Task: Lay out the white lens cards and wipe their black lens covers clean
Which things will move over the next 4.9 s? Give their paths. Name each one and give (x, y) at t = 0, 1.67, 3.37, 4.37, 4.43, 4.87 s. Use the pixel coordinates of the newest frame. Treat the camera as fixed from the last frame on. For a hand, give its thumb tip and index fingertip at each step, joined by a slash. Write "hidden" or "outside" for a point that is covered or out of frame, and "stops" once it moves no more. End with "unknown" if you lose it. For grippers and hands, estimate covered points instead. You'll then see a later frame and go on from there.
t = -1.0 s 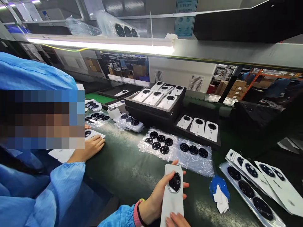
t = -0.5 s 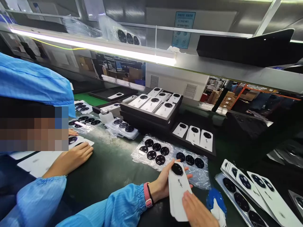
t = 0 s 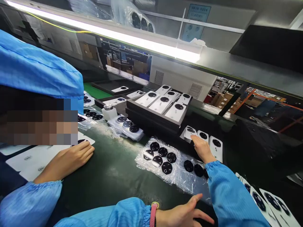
white card with black lens cover: hidden (287, 222) outside (281, 223) (281, 224) (283, 223)
left hand: (197, 195)/(209, 197) (203, 202)/(210, 210) (205, 204)/(211, 213) (204, 201)/(209, 209) (204, 201)/(209, 208) (206, 202)/(209, 208)
right hand: (187, 141)/(187, 136) (277, 206)/(279, 204) (288, 221)/(288, 213) outside/(277, 199) outside/(278, 199) outside/(280, 199)

